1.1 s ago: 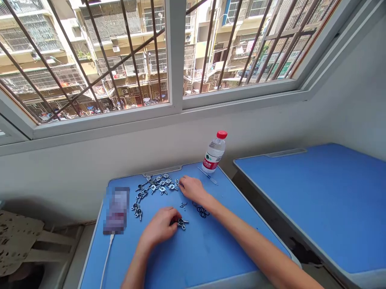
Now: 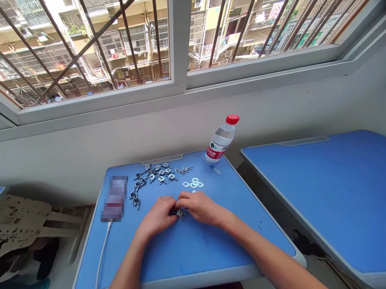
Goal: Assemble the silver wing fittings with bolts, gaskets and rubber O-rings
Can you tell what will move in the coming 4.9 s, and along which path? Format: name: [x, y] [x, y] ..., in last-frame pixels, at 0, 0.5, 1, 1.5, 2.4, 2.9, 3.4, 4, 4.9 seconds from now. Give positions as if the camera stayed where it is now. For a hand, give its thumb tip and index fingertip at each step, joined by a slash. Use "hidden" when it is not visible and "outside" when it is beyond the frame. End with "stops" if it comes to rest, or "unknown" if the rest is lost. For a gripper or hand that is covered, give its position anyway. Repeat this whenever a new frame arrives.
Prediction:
black rubber O-ring: hidden hidden hidden hidden [193, 194] [181, 202] [181, 205] [181, 209] [180, 208]
right hand: [189, 204]/[177, 209] [188, 211]/[182, 215] [207, 184]/[203, 188] [202, 192]/[201, 193] [197, 191]/[196, 195] [189, 201]/[183, 203] [186, 209]/[184, 214] [193, 205]/[188, 210] [203, 185]/[201, 189]

